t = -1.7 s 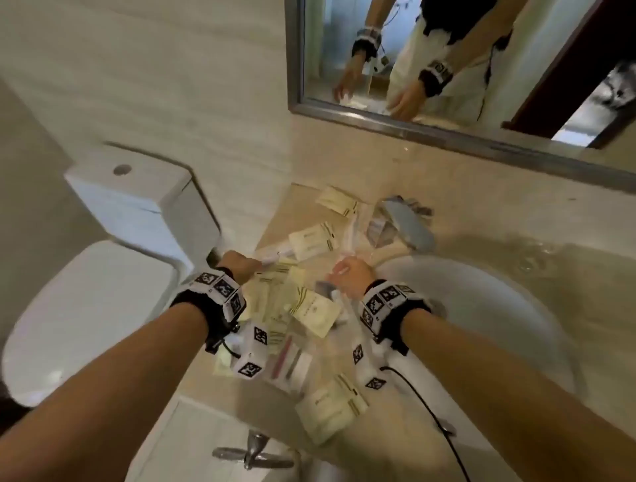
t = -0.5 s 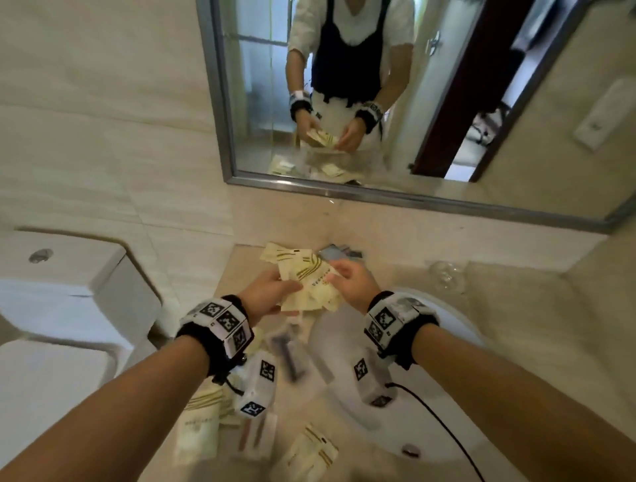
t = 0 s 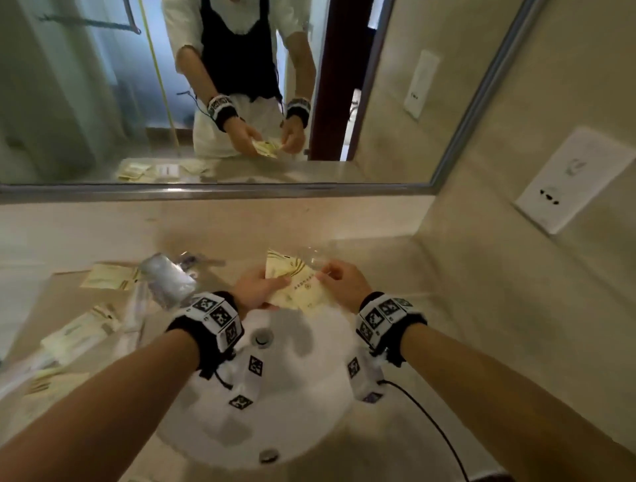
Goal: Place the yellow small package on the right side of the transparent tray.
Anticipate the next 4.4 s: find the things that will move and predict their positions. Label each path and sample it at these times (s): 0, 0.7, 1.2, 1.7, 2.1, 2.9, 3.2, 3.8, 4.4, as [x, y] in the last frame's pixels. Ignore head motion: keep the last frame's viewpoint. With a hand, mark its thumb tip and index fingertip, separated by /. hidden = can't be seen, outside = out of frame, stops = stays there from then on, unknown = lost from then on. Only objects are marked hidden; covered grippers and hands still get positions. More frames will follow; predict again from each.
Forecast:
transparent tray: hidden [388, 272] [388, 272] [388, 272] [387, 273] [388, 279] [395, 291] [405, 315] [415, 323]
small yellow striped packet: [304, 288] [359, 282] [365, 280] [366, 281] [369, 280] [372, 280] [375, 280] [373, 281] [375, 289]
small yellow striped packet: [279, 273] [337, 275] [342, 271] [344, 270] [346, 270] [348, 270] stops
left hand: [292, 277]/[293, 276] [343, 276]/[342, 274] [348, 274]/[349, 271] [350, 274]/[349, 270] [351, 273]/[349, 269] [353, 274]/[355, 269] [357, 274]/[358, 269] [356, 273]/[353, 268] [357, 280]/[353, 275]
right hand: [317, 273]/[319, 277] [397, 303]/[390, 309] [393, 296]/[387, 300] [396, 294]/[396, 295] [400, 296]/[392, 293] [418, 304]/[398, 306] [415, 305]/[405, 310] [415, 346]/[409, 343] [423, 343]/[431, 355]

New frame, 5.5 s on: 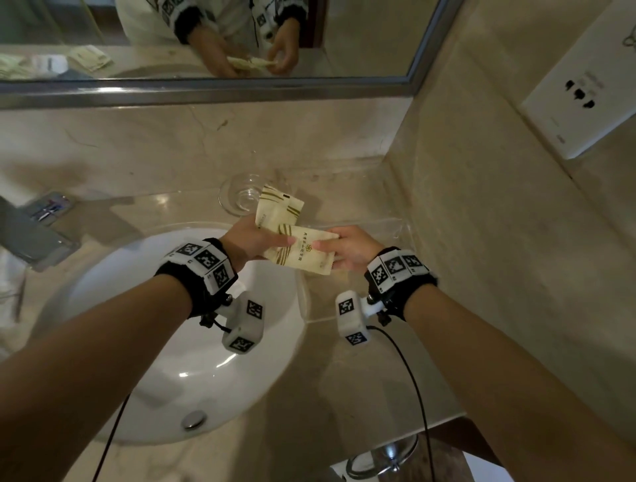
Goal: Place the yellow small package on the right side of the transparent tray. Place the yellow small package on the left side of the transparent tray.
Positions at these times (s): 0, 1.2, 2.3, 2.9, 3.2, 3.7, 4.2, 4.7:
small yellow striped packet: [303, 248] [327, 263] [328, 257] [328, 257] [328, 257] [328, 257] [328, 257] hidden
small yellow striped packet: [277, 211] [265, 216] [311, 215] [323, 212] [313, 207] [333, 252] [334, 260] [328, 262]
left hand: [295, 242]/[293, 225] [277, 242]/[280, 223] [297, 230]/[308, 200] [308, 229]/[302, 203] [303, 217]/[307, 209] [288, 217]/[296, 206] [275, 230]/[284, 225] [262, 235]/[269, 227]
right hand: [313, 246]/[309, 240] [343, 264]/[339, 260] [344, 184]/[332, 218] [337, 224]/[339, 220] [323, 217]/[325, 219] [352, 247]/[350, 242] [351, 252]/[355, 256] [340, 251]/[348, 248]

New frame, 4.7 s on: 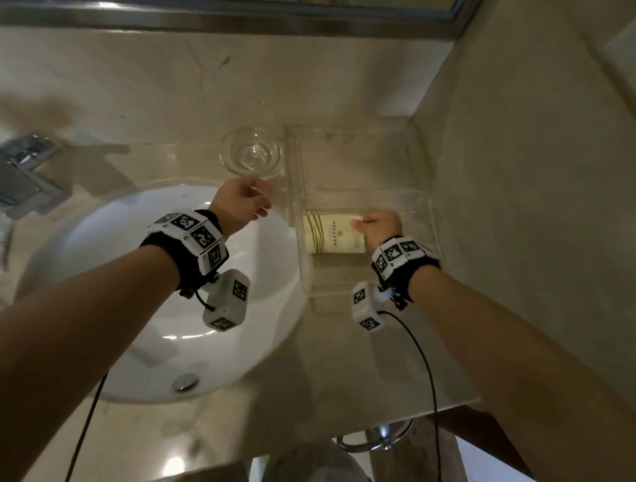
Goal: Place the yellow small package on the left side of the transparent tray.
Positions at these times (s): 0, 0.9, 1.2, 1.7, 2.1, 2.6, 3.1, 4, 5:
small yellow striped packet: hidden hidden outside outside outside outside outside [231, 150] [381, 240]
small yellow striped packet: hidden hidden outside outside outside outside outside [151, 175] [320, 232]
left hand: [263, 197]/[272, 189] outside outside outside outside outside outside [176, 128]/[178, 131] [329, 207]/[331, 214]
right hand: [349, 222]/[358, 220] outside/[19, 129] outside outside outside outside outside [275, 171]/[265, 158] [409, 235]/[413, 215]

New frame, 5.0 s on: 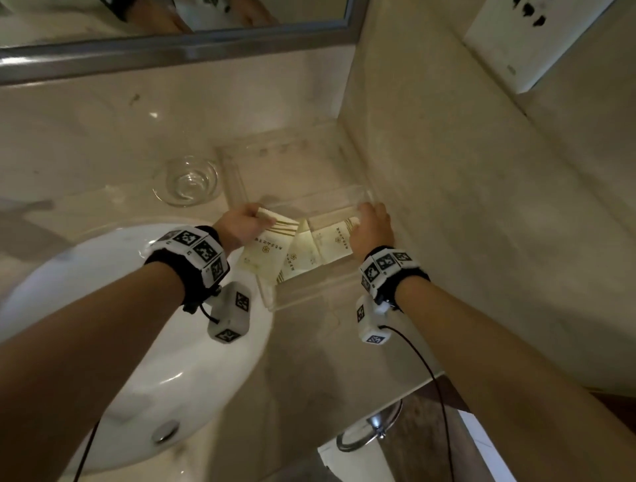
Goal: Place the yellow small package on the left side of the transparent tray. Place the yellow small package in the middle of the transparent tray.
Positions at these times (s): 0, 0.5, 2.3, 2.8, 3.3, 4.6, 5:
small yellow striped packet: [334, 240] [350, 235] [359, 236] [340, 224] [340, 224] hidden hidden
small yellow striped packet: [268, 245] [229, 233] [269, 224] [265, 223] [277, 217] [346, 220] [341, 222]
left hand: [275, 220]/[278, 225] [231, 206]/[234, 208] [270, 193]/[273, 196] [265, 198]/[267, 201] [274, 191]/[275, 194] [290, 205]/[293, 208] [274, 194]/[280, 196]
right hand: [358, 229]/[359, 210] [296, 271]/[281, 245] [361, 231]/[367, 231] unknown

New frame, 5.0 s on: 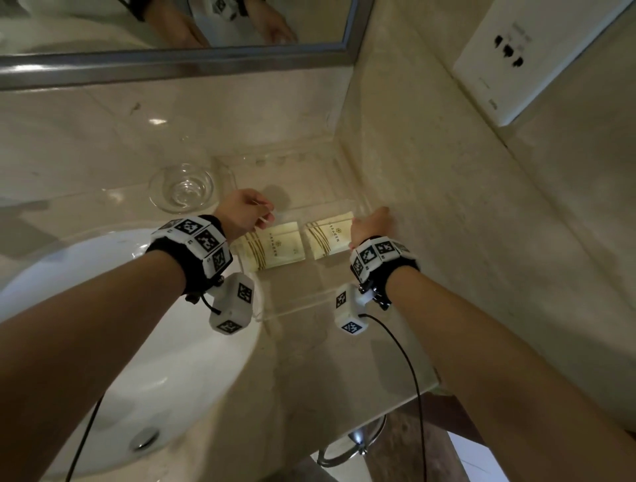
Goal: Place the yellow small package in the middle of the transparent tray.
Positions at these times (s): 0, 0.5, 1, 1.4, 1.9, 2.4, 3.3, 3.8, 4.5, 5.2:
left hand: [266, 205]/[271, 208] [26, 180]/[21, 189] outside outside outside outside outside outside outside outside
right hand: [359, 219]/[377, 215] [129, 168]/[152, 202] outside outside outside outside outside outside outside outside

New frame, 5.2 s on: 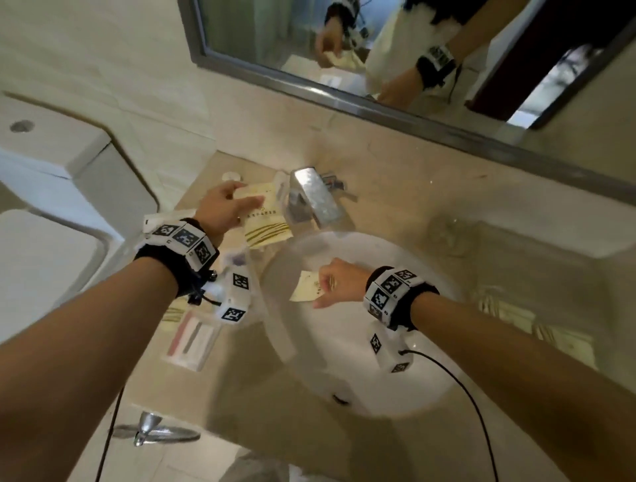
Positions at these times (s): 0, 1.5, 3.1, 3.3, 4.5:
yellow packet with gold stripes: [262, 215] [516, 314] [517, 307] [516, 307] [551, 310]
yellow packet with gold stripes: [308, 286] [552, 312] hidden [586, 350] [632, 356]
left hand: [264, 199]/[259, 192] [526, 293]/[527, 294] [521, 285]/[521, 289] [519, 285]/[520, 288] [512, 304]/[523, 306]
right hand: [311, 302]/[327, 292] [533, 343]/[525, 326] unknown

